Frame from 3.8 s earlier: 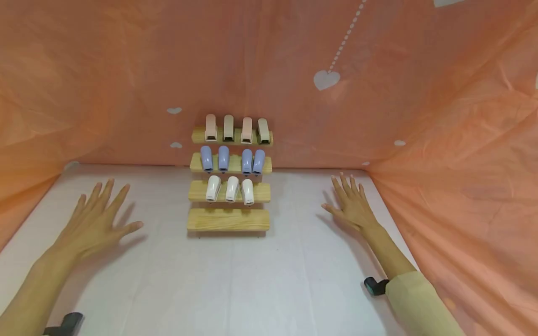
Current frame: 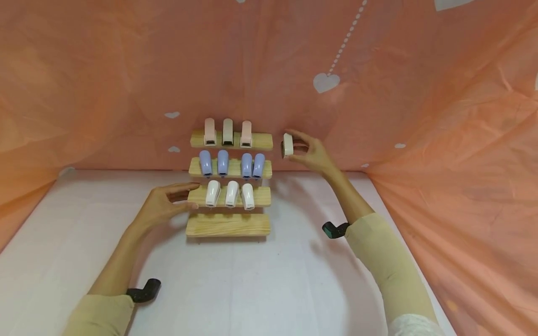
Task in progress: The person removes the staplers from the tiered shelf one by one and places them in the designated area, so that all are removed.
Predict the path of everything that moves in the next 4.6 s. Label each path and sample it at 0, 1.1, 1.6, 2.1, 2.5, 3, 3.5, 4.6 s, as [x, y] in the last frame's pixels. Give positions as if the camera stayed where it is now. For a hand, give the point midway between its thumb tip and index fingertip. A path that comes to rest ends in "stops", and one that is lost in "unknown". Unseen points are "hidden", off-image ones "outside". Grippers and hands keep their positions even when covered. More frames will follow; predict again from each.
pale green mini stapler: [288, 146] [285, 170] [281, 179] stops
right hand: [282, 144] [280, 170] [277, 179] [276, 184] [276, 180] [277, 161] [274, 145] [240, 133]

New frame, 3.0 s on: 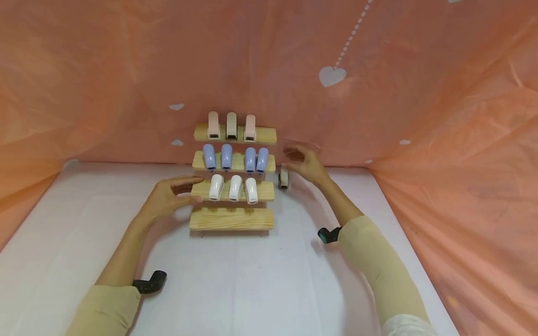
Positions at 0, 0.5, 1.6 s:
right hand: [281, 156] [278, 140] [244, 127]

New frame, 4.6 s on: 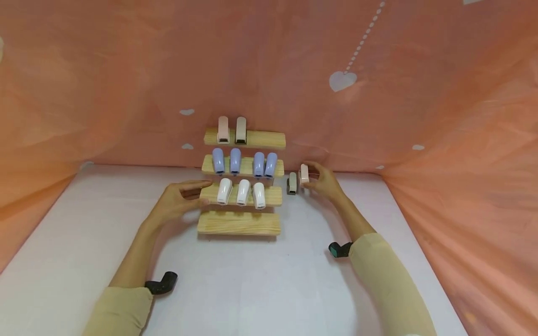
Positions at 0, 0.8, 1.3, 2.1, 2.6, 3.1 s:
right hand: [298, 174] [295, 184] [298, 177] [288, 152] [272, 137] [253, 133]

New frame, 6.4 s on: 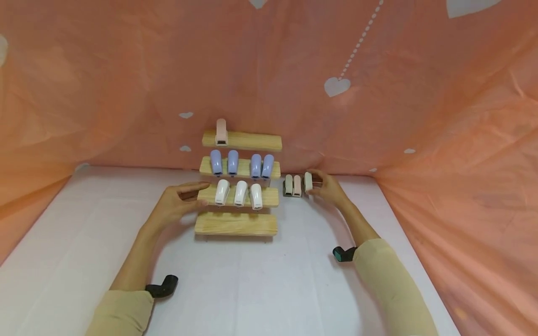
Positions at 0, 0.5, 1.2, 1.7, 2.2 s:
right hand: [304, 181] [301, 185] [299, 166] [284, 147] [262, 135]

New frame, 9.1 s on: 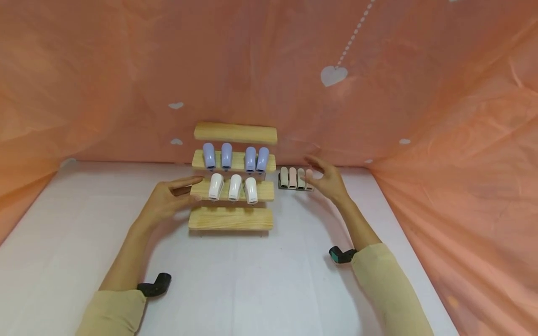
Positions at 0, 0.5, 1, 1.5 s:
right hand: [300, 167] [286, 164] [267, 161] [258, 160]

